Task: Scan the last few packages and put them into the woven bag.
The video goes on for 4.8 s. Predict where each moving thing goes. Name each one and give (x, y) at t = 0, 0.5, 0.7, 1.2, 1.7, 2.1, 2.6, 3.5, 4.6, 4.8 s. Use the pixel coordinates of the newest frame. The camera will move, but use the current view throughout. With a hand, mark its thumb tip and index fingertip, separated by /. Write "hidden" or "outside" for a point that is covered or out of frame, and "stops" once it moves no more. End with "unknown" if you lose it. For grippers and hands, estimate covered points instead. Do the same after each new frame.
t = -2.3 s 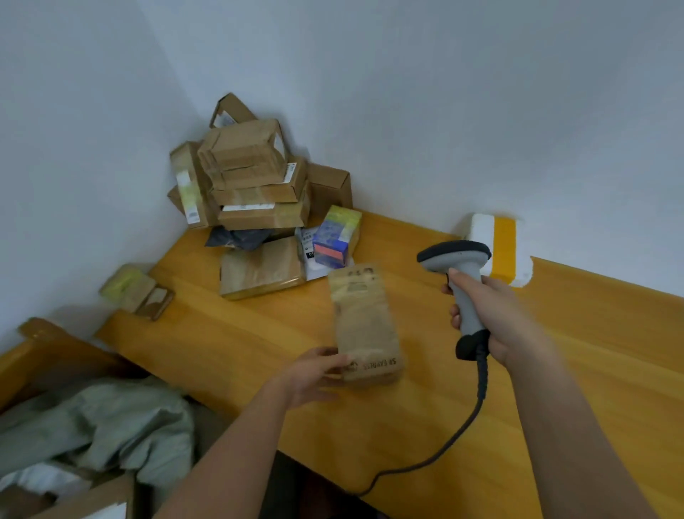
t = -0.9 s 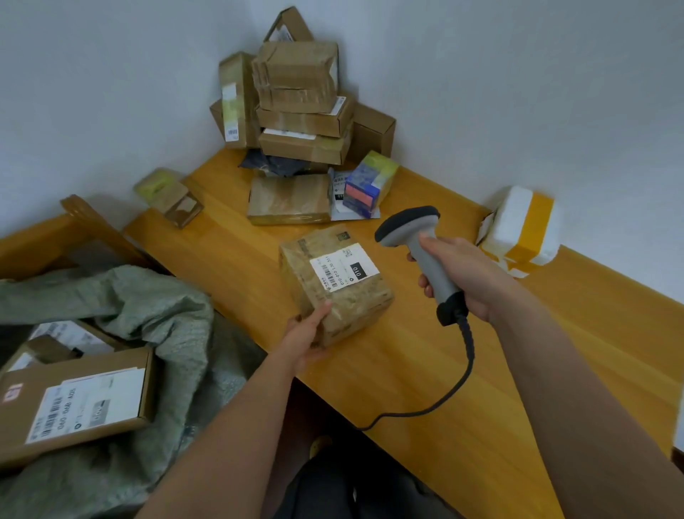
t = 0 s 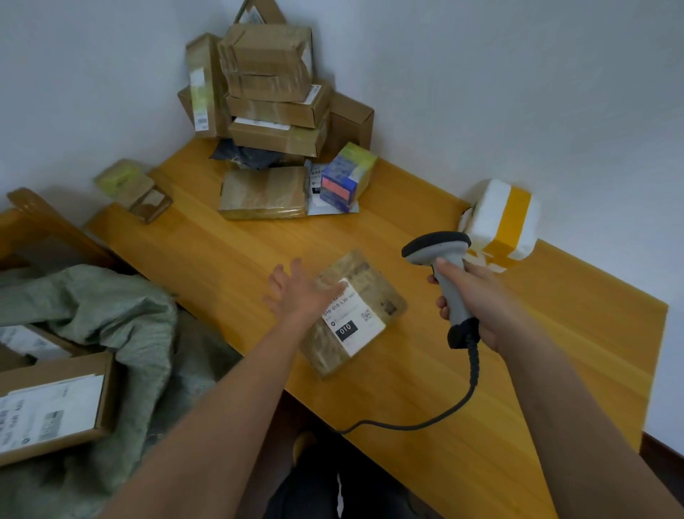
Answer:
gray corded barcode scanner: (450, 278) (404, 290) (407, 309) (452, 321) (466, 327) (457, 317) (424, 294) outside (103, 218) (195, 200)
taped cardboard box with 010 label: (351, 312) (337, 313) (336, 313) (339, 308) (339, 308) (338, 308) (327, 304) outside (48, 277) (30, 290)
green woven bag: (96, 391) (96, 391) (96, 391) (96, 391) (96, 391) (96, 391) (96, 391) (96, 391) (90, 372) (71, 374)
left hand: (345, 282)/(295, 259) (335, 338)/(277, 347) (336, 343)/(304, 354) (328, 350)/(317, 363) (328, 350)/(318, 359) (325, 350)/(317, 357) (304, 364)/(304, 368) outside (19, 317)/outside (25, 279)/(3, 265)
right hand: (434, 256)/(430, 267) (391, 267)/(386, 283) (393, 283)/(387, 303) (440, 287)/(425, 306) (456, 290)/(436, 312) (443, 281)/(429, 310) (391, 296)/(407, 299) outside (79, 217)/(87, 197) (166, 198)/(187, 182)

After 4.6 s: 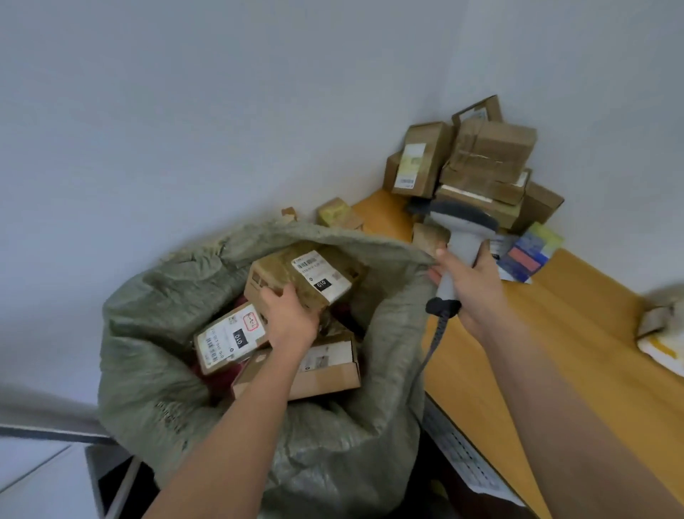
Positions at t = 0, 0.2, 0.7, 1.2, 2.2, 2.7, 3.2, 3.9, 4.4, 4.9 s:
gray corded barcode scanner: (457, 251) (501, 251) (556, 237) (550, 255) (573, 282) (571, 327) (632, 289) outside outside (648, 240)
taped cardboard box with 010 label: (305, 278) (300, 286) (306, 292) stops
flat taped cardboard box: (429, 239) (429, 239) (429, 239) (442, 265) (472, 299) (489, 315) (515, 289) (511, 275) (509, 277) (343, 274)
left hand: (316, 305)/(294, 289) (339, 279)/(325, 264) (471, 264)/(469, 250) (460, 301)/(469, 260) (482, 309)/(473, 288) (479, 316)/(482, 314) (534, 302)/(504, 292) (534, 301)/(502, 292) (530, 302)/(497, 294) (359, 291)/(323, 305)
right hand: (437, 247)/(451, 235) (482, 245)/(491, 236) (540, 232)/(545, 224) (535, 251)/(536, 245) (555, 276)/(564, 271) (552, 324)/(558, 318) (630, 257)/(613, 272) outside outside (661, 193)/(612, 220)

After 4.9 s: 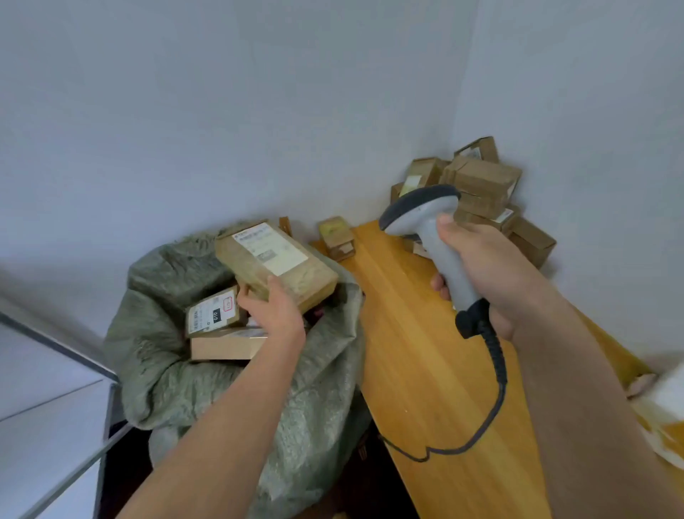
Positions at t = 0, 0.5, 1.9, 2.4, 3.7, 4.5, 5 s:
gray corded barcode scanner: (440, 249) (371, 250) outside outside (527, 385) (530, 373) (545, 373)
flat taped cardboard box: (276, 265) (199, 306) hidden hidden (203, 304) stops
white foam box with orange tape: (663, 417) hidden (682, 396) (548, 370) (439, 365) (441, 360) (442, 359)
left hand: (272, 276)/(249, 285) (221, 295)/(211, 291) outside/(683, 382) (545, 351)/(538, 365) (429, 364)/(415, 329) (437, 388)/(419, 338) (437, 396)/(403, 342)
right hand: (437, 209)/(421, 231) (364, 220)/(357, 241) outside outside (510, 369)/(516, 370) (529, 345)/(515, 367) (548, 341)/(530, 361)

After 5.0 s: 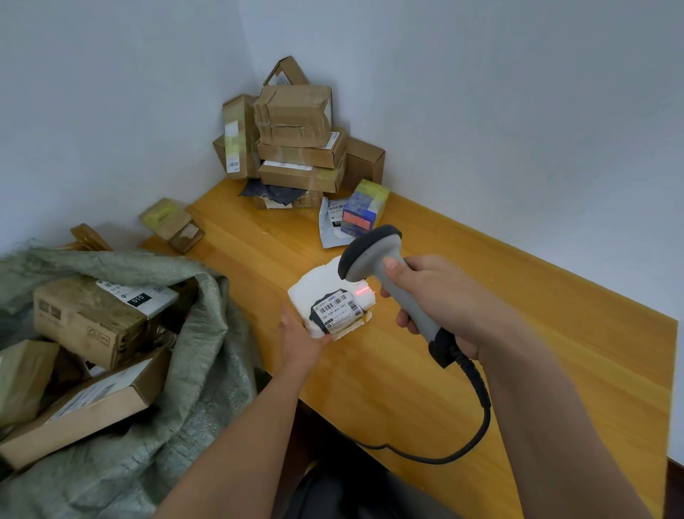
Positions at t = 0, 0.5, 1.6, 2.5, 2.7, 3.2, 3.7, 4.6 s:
gray corded barcode scanner: (393, 284) (395, 277) (310, 228) (203, 227) (208, 232) (265, 219) (264, 190) (275, 162)
white foam box with orange tape: (331, 300) (331, 302) (237, 239) (155, 294) (169, 289) (179, 295) stops
small cardboard box with yellow tape: (172, 225) (172, 225) (172, 225) (172, 225) (172, 225) (172, 225) (166, 222) (243, 173)
green woven bag: (123, 385) (123, 385) (123, 385) (156, 394) (141, 397) (103, 397) stops
left hand: (334, 338)/(285, 305) (332, 344)/(288, 322) (213, 261)/(187, 266) (100, 309)/(78, 270) (145, 314)/(137, 295) (115, 209)/(125, 219) (190, 210)/(161, 202) (212, 176)/(240, 171)
right hand: (385, 253)/(380, 278) (386, 246)/(380, 272) (291, 230)/(297, 220) (178, 236)/(189, 218) (181, 238)/(192, 221) (237, 222)/(251, 209) (247, 193)/(250, 182) (248, 150)/(265, 150)

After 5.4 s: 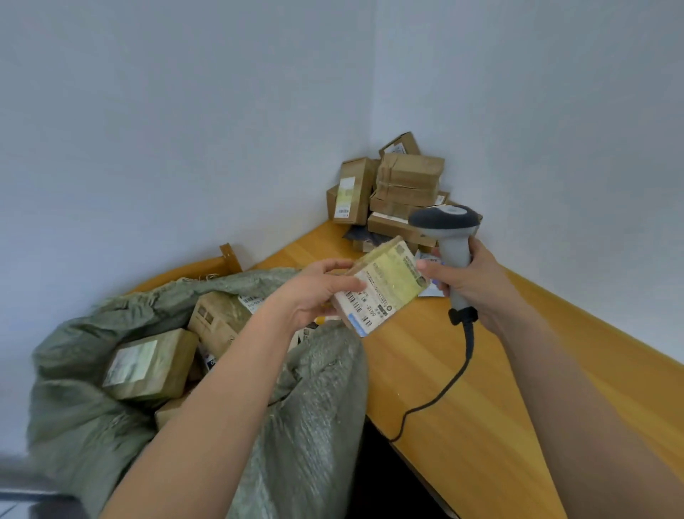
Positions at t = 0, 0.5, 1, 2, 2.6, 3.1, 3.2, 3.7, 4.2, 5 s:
gray corded barcode scanner: (454, 255) (492, 266) (511, 356) (502, 342) (542, 260) (626, 231) (634, 228) (551, 239) (394, 274) (538, 226)
small cardboard box with yellow tape: (382, 286) (419, 316) (452, 386) (449, 342) (404, 282) (401, 276) (402, 276) (308, 257) (221, 366) (216, 365)
left hand: (366, 290)/(361, 267) (414, 268)/(401, 248) (439, 341)/(435, 330) (463, 373)/(434, 335) (428, 312)/(405, 307) (428, 300)/(402, 295) (427, 302)/(404, 295) (312, 273)/(305, 282) (193, 362)/(180, 370) (396, 243)/(389, 233)
right hand: (413, 260)/(435, 241) (457, 269)/(457, 265) (482, 360)/(490, 353) (479, 349)/(489, 338) (538, 236)/(523, 241) (640, 195)/(605, 207) (652, 191)/(614, 205) (546, 205)/(523, 219) (371, 247)/(372, 252) (524, 204)/(523, 216)

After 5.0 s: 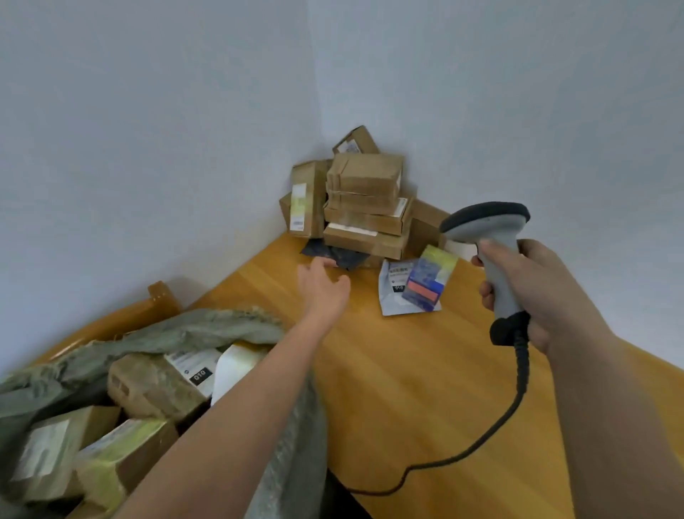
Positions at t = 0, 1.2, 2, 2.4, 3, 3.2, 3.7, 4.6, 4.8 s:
gray corded barcode scanner: (499, 262) (481, 247) (481, 317) (527, 336) (615, 326) (599, 315) outside outside (636, 345)
cardboard box with blue-marked label and red sticker: (364, 183) (401, 195) (385, 274) (433, 310) (480, 337) (462, 323) (434, 305) (428, 325) (415, 321)
left hand: (341, 274)/(334, 262) (382, 190)/(385, 193) (374, 272)/(328, 266) (433, 322)/(406, 312) (442, 327)/(441, 329) (434, 340)/(434, 339) (432, 321)/(411, 320) (421, 349)/(415, 346) (403, 353)/(408, 351)
right hand: (478, 235)/(480, 247) (465, 225)/(476, 233) (450, 287)/(488, 297) (482, 312)/(533, 320) (606, 291)/(597, 306) (603, 285)/(577, 301) outside/(656, 266) outside (601, 321)/(601, 303)

